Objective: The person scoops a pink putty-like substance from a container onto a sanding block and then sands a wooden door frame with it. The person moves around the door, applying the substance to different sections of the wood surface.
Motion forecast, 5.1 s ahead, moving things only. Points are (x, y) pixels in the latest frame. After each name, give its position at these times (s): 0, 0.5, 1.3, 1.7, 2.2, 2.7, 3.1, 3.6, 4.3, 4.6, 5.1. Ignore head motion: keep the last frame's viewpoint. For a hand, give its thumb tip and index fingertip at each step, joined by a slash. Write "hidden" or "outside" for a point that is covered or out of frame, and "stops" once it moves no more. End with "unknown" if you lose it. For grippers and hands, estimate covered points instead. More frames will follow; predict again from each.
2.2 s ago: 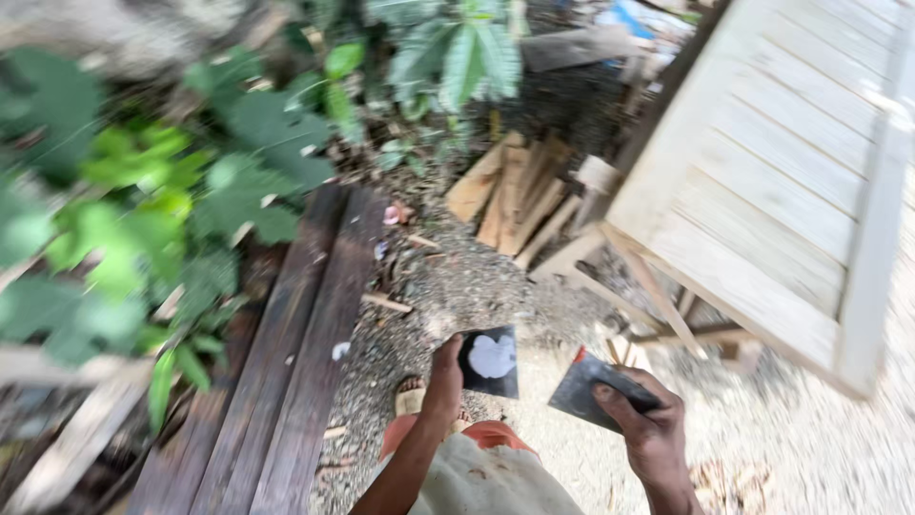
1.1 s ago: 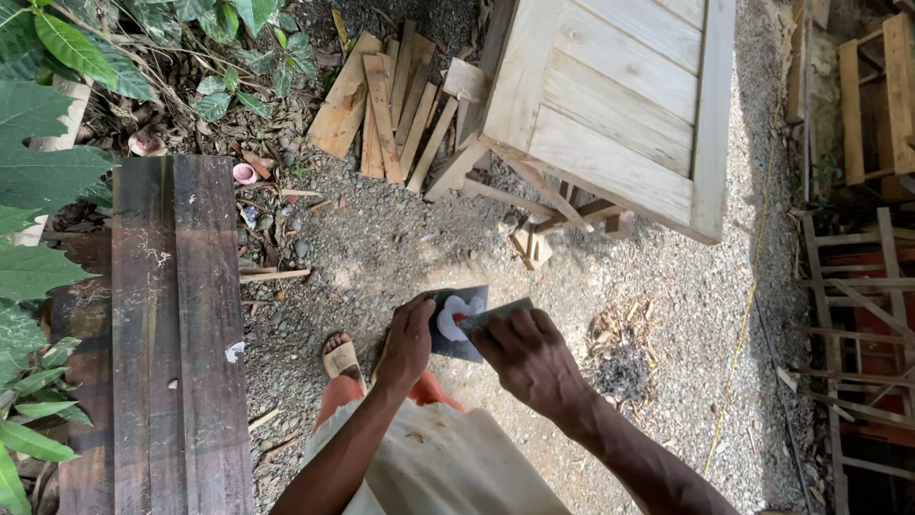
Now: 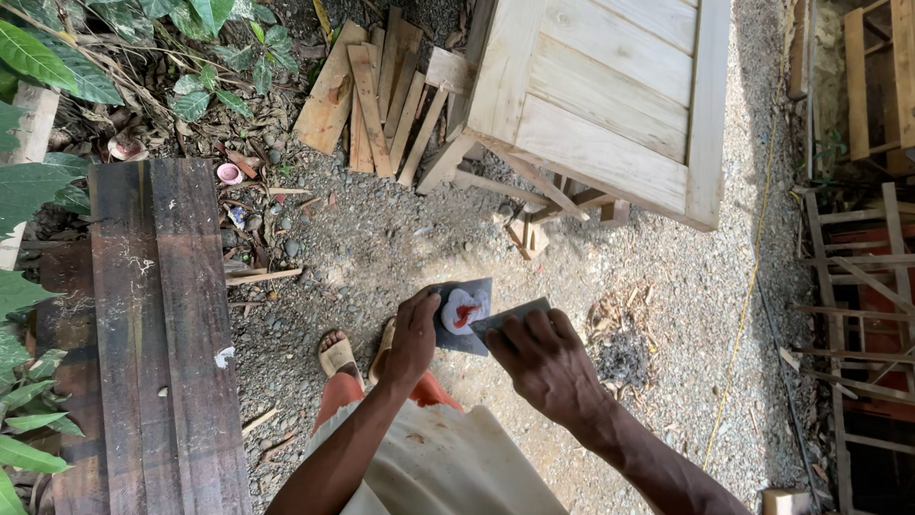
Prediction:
dark square metal mixing plate: (460, 315) (471, 309) (477, 299) (472, 309) (476, 313) (477, 319) (485, 293) (485, 292) (494, 287) (500, 302) (497, 283)
gray metal putty scraper: (512, 320) (517, 295) (508, 297) (526, 296) (527, 301) (526, 310) (518, 298) (518, 290) (540, 279) (551, 282) (535, 283)
left hand: (432, 301)/(435, 294) (448, 307)/(449, 297) (451, 296)/(467, 295) (448, 294)/(462, 291) (452, 292)/(464, 293) (455, 301)/(469, 296) (460, 288)/(473, 285) (461, 288)/(478, 282) (472, 277)/(489, 273) (473, 279)/(489, 278) (466, 269)/(481, 269)
right hand: (502, 348)/(493, 336) (503, 335)/(490, 319) (502, 335)/(489, 320) (507, 322)/(491, 307) (513, 323)/(497, 309) (516, 333)/(499, 317) (514, 337)/(499, 319) (514, 322)/(498, 311) (535, 300)/(516, 291) (541, 296)/(523, 290) (512, 325)/(526, 290)

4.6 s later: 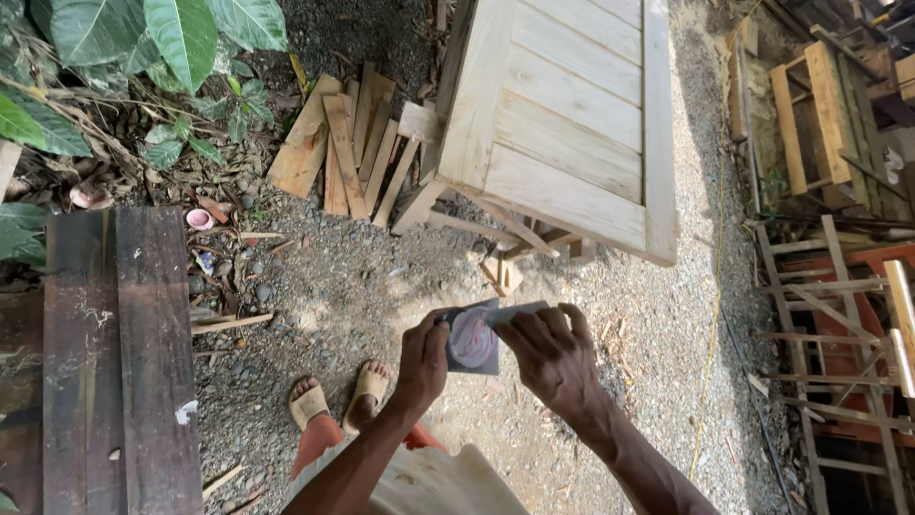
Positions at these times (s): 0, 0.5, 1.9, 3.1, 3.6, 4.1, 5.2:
dark square metal mixing plate: (470, 338) (469, 319) (444, 315) (455, 347) (490, 328) (495, 298) (551, 332)
gray metal putty scraper: (518, 318) (502, 319) (534, 365) (575, 381) (542, 353) (569, 361) (622, 350)
left hand: (444, 316)/(460, 315) (438, 306)/(453, 306) (400, 302)/(413, 300) (418, 329)/(426, 322) (459, 305)/(478, 300) (463, 285)/(467, 281) (535, 313)/(544, 313)
right hand: (509, 332)/(491, 326) (482, 360)/(494, 327) (541, 361)/(545, 356) (581, 382)/(583, 379) (533, 368)/(544, 349) (585, 365)/(580, 349) (608, 368)/(628, 353)

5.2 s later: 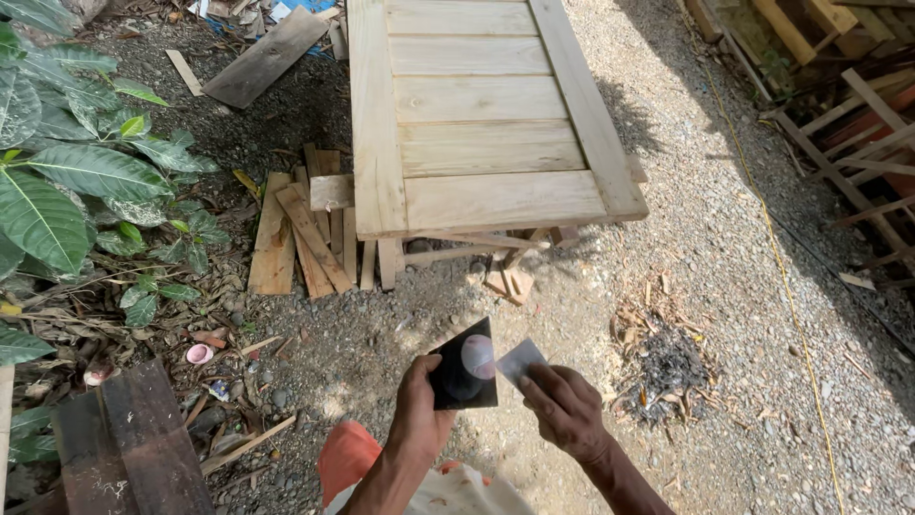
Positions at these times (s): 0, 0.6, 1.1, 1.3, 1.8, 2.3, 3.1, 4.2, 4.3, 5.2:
dark square metal mixing plate: (463, 368) (427, 294) (394, 241) (399, 230) (409, 262) (408, 246) (414, 284) (373, 206) (369, 213) (390, 253)
gray metal putty scraper: (525, 366) (465, 291) (413, 226) (404, 220) (447, 258) (427, 266) (489, 309) (465, 305) (442, 306) (440, 249)
left hand: (435, 356)/(451, 349) (398, 277)/(418, 282) (368, 228)/(385, 247) (368, 219)/(391, 232) (379, 243)/(396, 255) (381, 223)/(398, 234) (388, 258)/(398, 260) (333, 188)/(365, 180) (329, 199)/(364, 196) (361, 251)/(399, 245)
right hand: (522, 390)/(524, 370) (458, 312)/(439, 295) (412, 263)/(399, 245) (408, 258)/(396, 234) (448, 281)/(456, 253) (425, 285)/(451, 260) (501, 305)/(514, 282) (478, 304)/(485, 309) (455, 301)/(462, 302) (446, 241)/(458, 239)

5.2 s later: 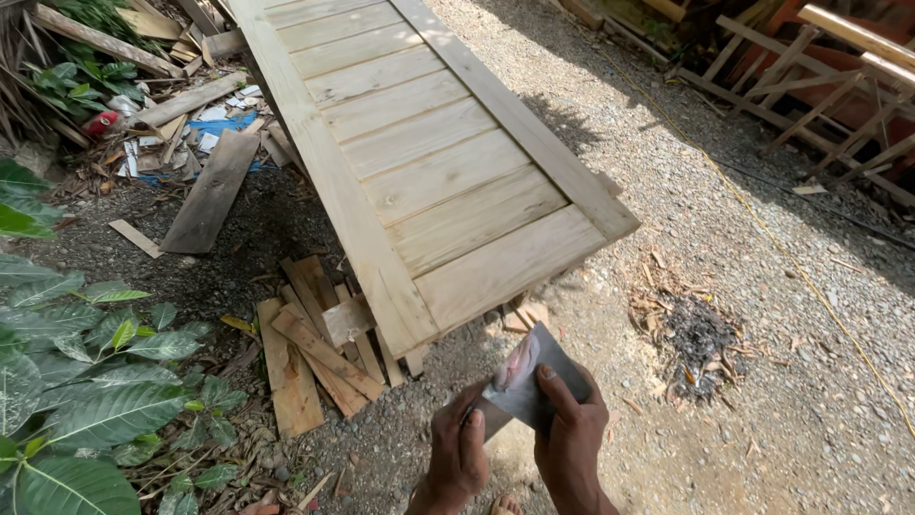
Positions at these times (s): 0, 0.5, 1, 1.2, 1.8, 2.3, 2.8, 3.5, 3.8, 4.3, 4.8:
dark square metal mixing plate: (495, 399) (512, 385) (493, 418) (488, 412) (464, 399) (502, 439) (509, 432) (497, 409) (491, 382) (509, 376) (511, 398)
gray metal putty scraper: (540, 378) (518, 421) (547, 409) (558, 402) (523, 427) (592, 437) (559, 429) (547, 415) (518, 390) (527, 371) (556, 399)
left hand: (472, 412)/(494, 384) (481, 384)/(502, 380) (460, 398)/(484, 390) (452, 391)/(476, 379) (440, 409)/(461, 378) (473, 427)/(494, 423) (477, 412)/(498, 406) (468, 388)/(496, 383) (469, 395)/(497, 391) (485, 370)/(512, 370) (479, 380)/(500, 378)
right hand: (547, 371)/(549, 359) (531, 450)/(529, 436) (542, 447)/(540, 423) (569, 442)/(569, 405) (528, 421)/(536, 401) (625, 462)/(640, 430) (561, 464)/(548, 443) (545, 455)/(532, 444) (522, 428)/(512, 413) (530, 406)/(521, 392) (557, 431)/(553, 405)

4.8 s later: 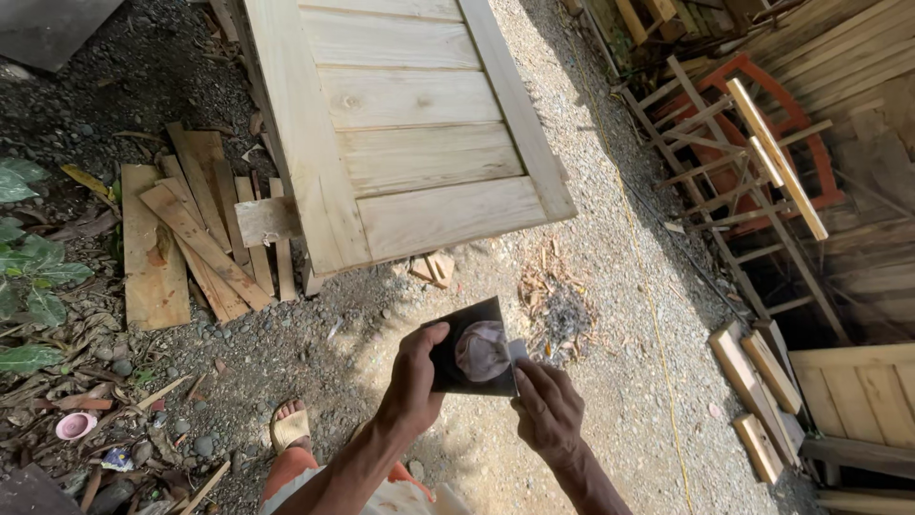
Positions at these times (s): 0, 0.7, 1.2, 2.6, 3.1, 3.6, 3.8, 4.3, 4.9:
dark square metal mixing plate: (472, 351) (448, 329) (479, 368) (432, 347) (469, 369) (453, 391) (446, 384) (431, 369) (399, 329)
gray metal putty scraper: (518, 360) (494, 385) (506, 380) (500, 413) (494, 386) (492, 406) (487, 401) (481, 386) (473, 349)
left hand: (444, 326)/(464, 329) (414, 323)/(440, 314) (462, 375)/(484, 356) (398, 346)/(417, 349) (454, 383)/(473, 360) (434, 371)/(454, 374) (428, 360)/(452, 364) (401, 340)/(426, 338) (369, 308)/(395, 307)
right hand: (510, 389)/(514, 365) (505, 387)/(510, 362) (513, 379)/(515, 361) (514, 419)/(513, 401) (505, 382)/(499, 365) (486, 432)/(501, 427) (478, 429)/(489, 424) (481, 413)/(491, 384) (471, 378)/(477, 348)

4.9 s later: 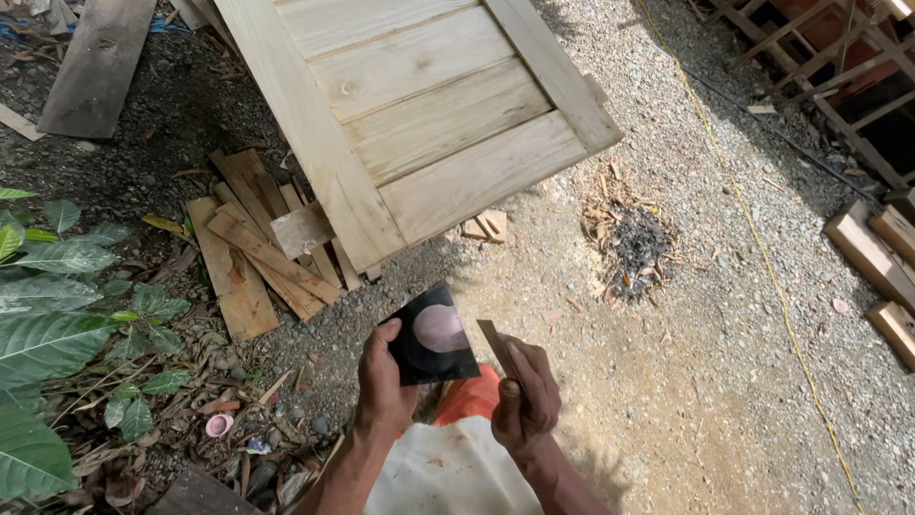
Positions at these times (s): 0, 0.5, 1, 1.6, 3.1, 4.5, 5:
dark square metal mixing plate: (430, 338) (445, 283) (411, 251) (314, 124) (363, 18) outside (374, 6)
gray metal putty scraper: (499, 352) (490, 273) (457, 223) (345, 127) (356, 77) (377, 26) (527, 97)
left hand: (394, 325)/(422, 316) (405, 257)/(422, 248) (376, 226)/(381, 232) (285, 104)/(304, 112) (343, 7)/(365, 18) outside outside/(389, 2)
right hand: (502, 384)/(504, 349) (498, 289)/(491, 262) (466, 198)/(457, 210) (340, 133)/(351, 132) (366, 73)/(379, 87) (361, 38)/(370, 16) (523, 94)/(528, 102)

